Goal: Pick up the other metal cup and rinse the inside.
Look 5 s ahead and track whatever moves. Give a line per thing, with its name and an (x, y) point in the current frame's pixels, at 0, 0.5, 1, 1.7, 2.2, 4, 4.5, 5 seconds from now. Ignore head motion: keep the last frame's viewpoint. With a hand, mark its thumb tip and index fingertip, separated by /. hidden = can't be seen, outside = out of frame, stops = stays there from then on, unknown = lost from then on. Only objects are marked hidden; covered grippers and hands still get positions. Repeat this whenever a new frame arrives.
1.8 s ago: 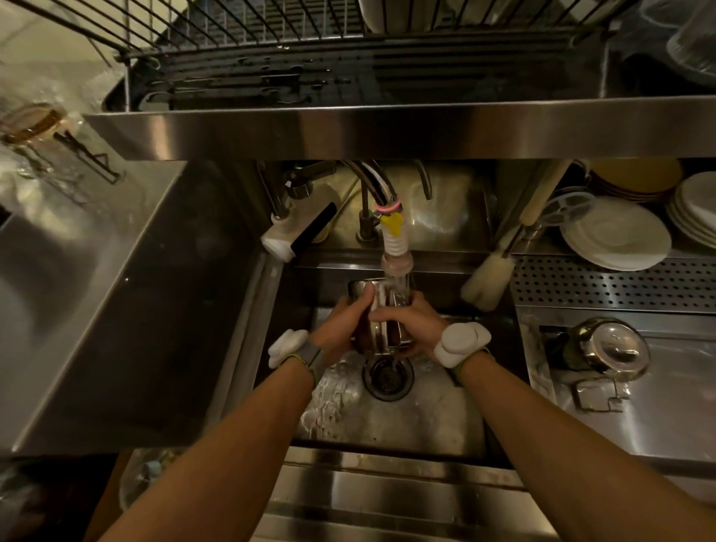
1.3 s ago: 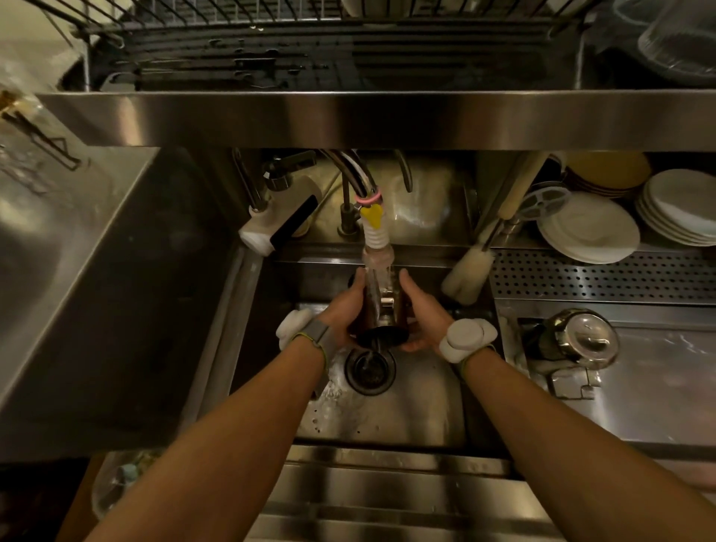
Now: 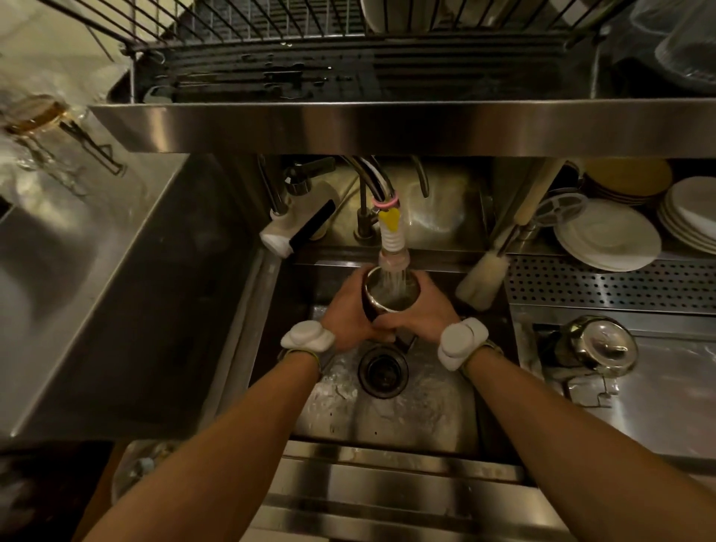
left hand: (397, 340)/(376, 270) (357, 333)/(341, 310) (390, 341)/(370, 283) (337, 330)/(317, 291) (359, 333)/(348, 278) (336, 192)/(317, 182) (339, 201)/(320, 165) (333, 203)/(313, 154)
right hand: (373, 324)/(398, 275) (377, 322)/(407, 264) (384, 327)/(407, 280) (387, 326)/(413, 278) (366, 319)/(399, 269) stops

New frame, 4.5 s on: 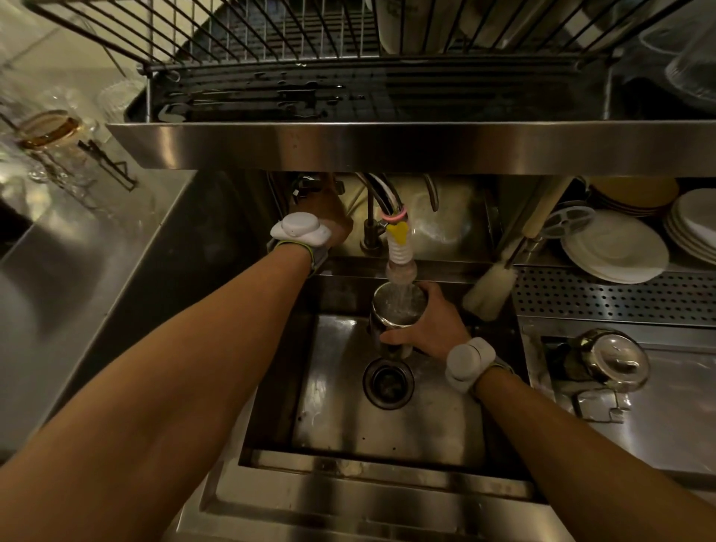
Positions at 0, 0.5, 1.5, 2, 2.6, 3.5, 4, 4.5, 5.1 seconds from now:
stainless steel cup with handle: (397, 313) (399, 312) (396, 364) (401, 371) (396, 341) (402, 329) (402, 331) (408, 340) (400, 342)
left hand: (346, 213)/(327, 177) (341, 215)/(320, 166) (382, 328)/(392, 328) (391, 334)/(401, 342) (376, 290)/(371, 307) (339, 216)/(331, 186) (335, 223)/(333, 187) (393, 306)/(401, 318) (384, 309)/(388, 316)
right hand: (380, 338)/(413, 283) (381, 336)/(410, 281) (394, 341)/(395, 337) (408, 345)/(395, 346) (380, 363)/(404, 303) (382, 353)/(408, 295) (382, 357)/(410, 297) (400, 332)/(414, 308) (408, 327)/(397, 321)

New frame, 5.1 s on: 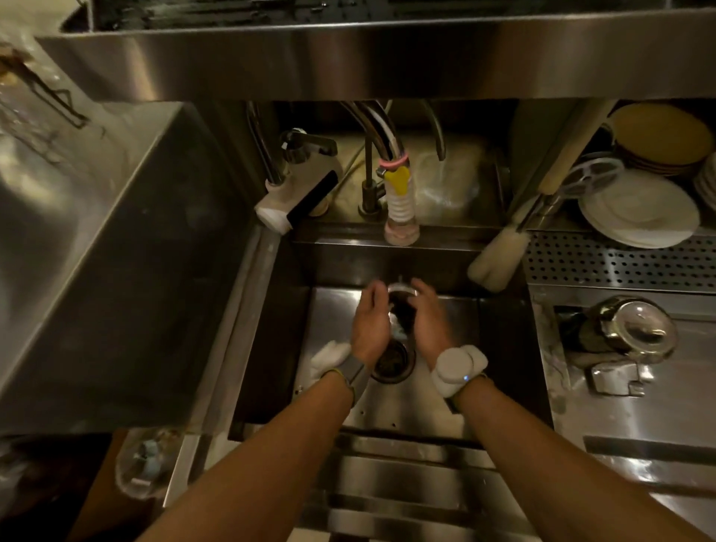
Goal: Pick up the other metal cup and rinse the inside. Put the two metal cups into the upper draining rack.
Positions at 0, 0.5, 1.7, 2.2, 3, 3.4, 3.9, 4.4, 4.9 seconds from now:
stainless steel cup with handle: (401, 311) (395, 333) outside outside (664, 345) (442, 314) (442, 297) (438, 343) (440, 290)
stainless steel cup with handle: (629, 330) (629, 330) (629, 330) (649, 342) (495, 334) (347, 313) (330, 292) (328, 323) (325, 289)
left hand: (383, 275)/(388, 284) (373, 291)/(400, 317) (605, 288)/(569, 291) outside/(648, 279) (562, 386)/(518, 294) (375, 351)/(354, 279) (354, 327)/(339, 270) (350, 335)/(329, 295) (345, 315)/(325, 267)
right hand: (408, 295)/(397, 288) (389, 322)/(402, 308) outside outside (646, 378)/(672, 268) (425, 344)/(459, 264) (414, 328)/(451, 268) (418, 358)/(438, 310) (421, 319)/(450, 261)

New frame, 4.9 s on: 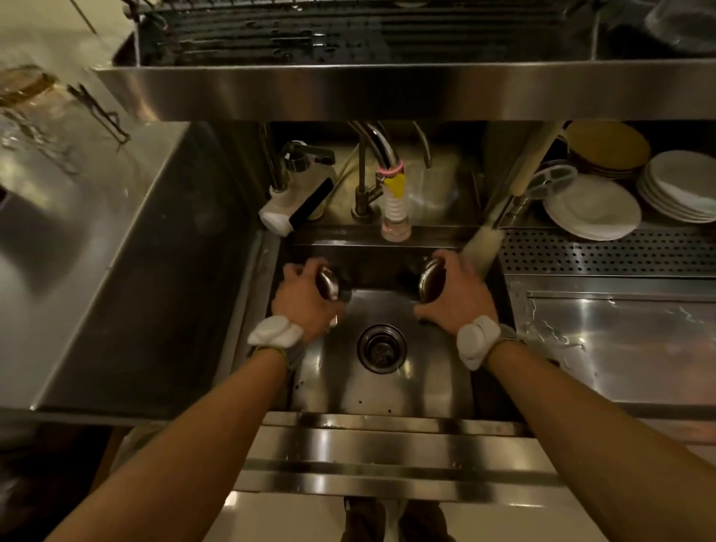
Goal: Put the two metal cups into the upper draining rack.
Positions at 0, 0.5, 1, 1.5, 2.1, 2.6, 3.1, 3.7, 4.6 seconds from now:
stainless steel cup with handle: (430, 283) (419, 294) (411, 322) (430, 287) (412, 319) (432, 274) hidden outside outside
stainless steel cup with handle: (326, 286) (334, 290) (342, 317) (334, 297) (331, 325) (242, 409) hidden hidden outside
left hand: (347, 308)/(326, 266) (347, 317)/(339, 273) (352, 341)/(352, 297) (344, 319)/(326, 274) (356, 345)/(338, 271) (304, 343)/(309, 175) unknown
right hand: (414, 309)/(437, 257) (410, 328)/(428, 275) (407, 354)/(418, 300) (415, 311)/(445, 266) (400, 344)/(418, 269) (400, 337)/(419, 142) unknown

